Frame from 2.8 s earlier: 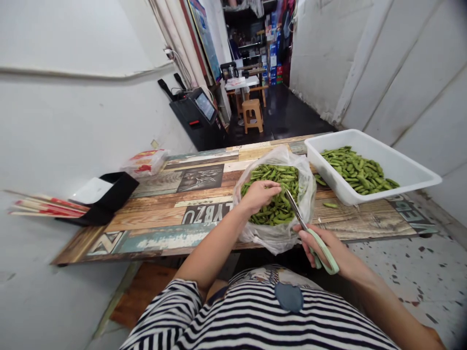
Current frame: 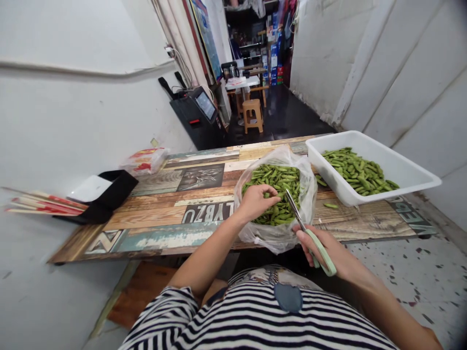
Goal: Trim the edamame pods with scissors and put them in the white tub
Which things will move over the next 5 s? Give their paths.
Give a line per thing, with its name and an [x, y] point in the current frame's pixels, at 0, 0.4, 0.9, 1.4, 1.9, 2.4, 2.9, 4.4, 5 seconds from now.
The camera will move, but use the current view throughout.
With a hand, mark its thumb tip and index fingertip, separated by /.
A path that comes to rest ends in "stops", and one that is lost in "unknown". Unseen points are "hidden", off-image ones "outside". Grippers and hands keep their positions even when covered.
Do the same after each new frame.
handful of green edamame pods: [274, 196] [275, 197] [273, 199] [282, 203] [277, 206] [279, 201] [278, 202] [282, 206] [281, 208]
left hand: [280, 198]/[277, 197] [285, 200]/[281, 198] [281, 190]/[276, 194] [289, 195]/[279, 200] [282, 208]/[278, 209] [289, 204]/[285, 205] [292, 206]/[284, 211] [286, 191]/[286, 207] [284, 193]/[285, 211]
right hand: [296, 232]/[293, 240] [293, 232]/[292, 237] [297, 229]/[296, 243] [293, 227]/[301, 243] [304, 230]/[300, 234] [296, 238]/[302, 251] [296, 234]/[295, 245] [295, 232]/[290, 230] [291, 229]/[295, 245]

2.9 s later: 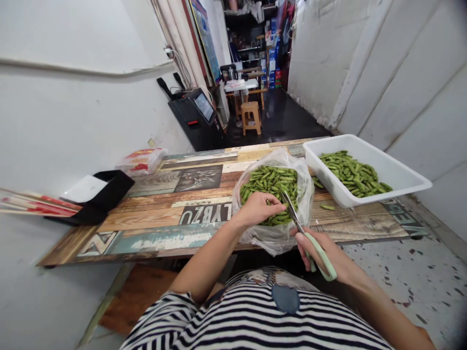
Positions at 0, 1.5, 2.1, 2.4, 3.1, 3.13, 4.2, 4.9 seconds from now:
scissors with pale green handles: [304, 234] [304, 232] [300, 230] [300, 230] [329, 251] [331, 250] [308, 226] [309, 228]
left hand: [290, 207]/[282, 212] [284, 192]/[284, 209] [282, 195]/[283, 213] [283, 196]/[282, 215] [368, 148]/[357, 139] [367, 150]/[357, 141] [259, 233]/[285, 221] [283, 176]/[286, 166]
right hand: [294, 235]/[293, 246] [293, 233]/[288, 232] [289, 230]/[293, 246] [288, 231]/[295, 243] [321, 251]/[311, 253] [324, 251]/[314, 253] [296, 227]/[299, 226] [298, 230]/[299, 229]

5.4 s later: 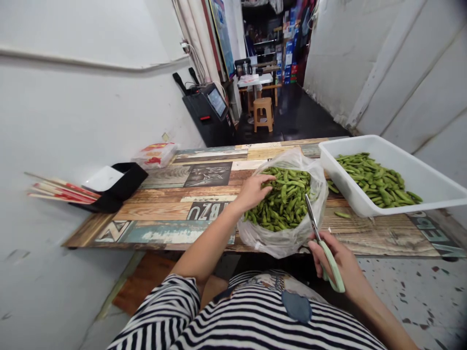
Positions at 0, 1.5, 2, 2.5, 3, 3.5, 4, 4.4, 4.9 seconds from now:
handful of green edamame pods: hidden [291, 207] [275, 185] [286, 195] [280, 201] [288, 206] [285, 193] [291, 206] [283, 206]
left hand: [271, 188]/[278, 180] [297, 205]/[284, 205] [278, 189]/[283, 184] [292, 196]/[292, 195] [293, 205]/[290, 208] [295, 199]/[288, 204] [287, 197]/[288, 195] [297, 208]/[298, 210] [295, 211]/[292, 214]
right hand: [308, 242]/[308, 240] [306, 242]/[303, 260] [304, 244]/[299, 252] [307, 246]/[301, 240] [301, 245]/[302, 252] [303, 237]/[305, 256] [313, 238]/[310, 249] [310, 246]/[304, 246] [306, 244]/[301, 248]

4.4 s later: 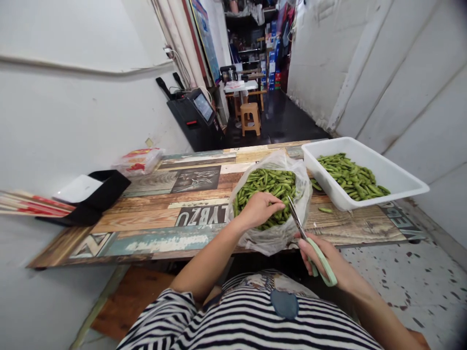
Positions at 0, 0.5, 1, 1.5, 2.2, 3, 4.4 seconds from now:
scissors with pale green handles: [306, 239] [303, 236] [302, 236] [296, 234] [310, 238] [303, 237] [305, 237]
handful of green edamame pods: [279, 204] [271, 205] [264, 199] [265, 201] [266, 202] [267, 203] hidden
left hand: [284, 206]/[285, 208] [282, 209]/[280, 212] [278, 200]/[272, 204] [279, 198]/[266, 200] [279, 217]/[277, 218] [281, 206]/[274, 206] [279, 195]/[279, 195]
right hand: [297, 240]/[292, 241] [293, 238]/[289, 243] [293, 235]/[289, 241] [286, 232]/[293, 253] [301, 238]/[295, 239] [293, 238]/[291, 244] [297, 235]/[294, 244]

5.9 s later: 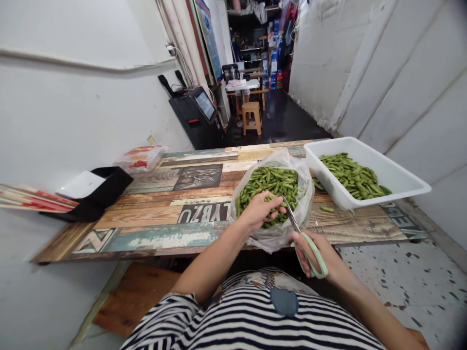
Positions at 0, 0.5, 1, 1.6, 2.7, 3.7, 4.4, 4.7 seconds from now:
scissors with pale green handles: [300, 233] [315, 233] [308, 228] [302, 232] [302, 241] [312, 235] [301, 234] [302, 231]
handful of green edamame pods: [273, 202] [274, 199] [275, 196] [273, 200] [315, 147] hidden hidden hidden
left hand: [286, 197]/[276, 200] [288, 189]/[290, 191] [285, 198]/[282, 200] [284, 203]/[279, 209] [326, 146]/[320, 151] [279, 207]/[283, 206] [282, 213]/[281, 216] [280, 201]/[274, 200]
right hand: [289, 233]/[296, 249] [309, 231]/[301, 239] [298, 228]/[305, 248] [291, 231]/[300, 245] [293, 245]/[297, 255] [302, 236]/[298, 241] [291, 237]/[299, 249] [294, 228]/[299, 250]

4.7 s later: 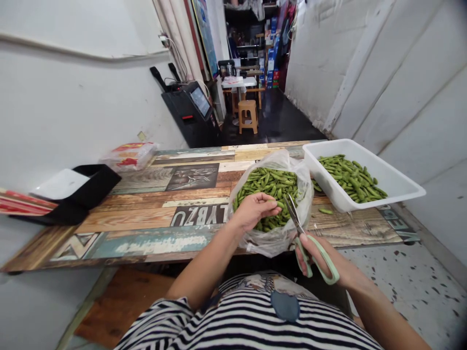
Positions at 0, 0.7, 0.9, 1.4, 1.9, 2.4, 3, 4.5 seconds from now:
handful of green edamame pods: [276, 204] [269, 204] [277, 194] [276, 195] [275, 196] [275, 202] [281, 207] [275, 203]
left hand: [280, 204]/[273, 203] [272, 200]/[271, 198] [281, 195]/[277, 193] [280, 197]/[280, 198] [283, 196]/[282, 195] [289, 206]/[284, 208] [288, 201]/[281, 202] [286, 212]/[284, 211]

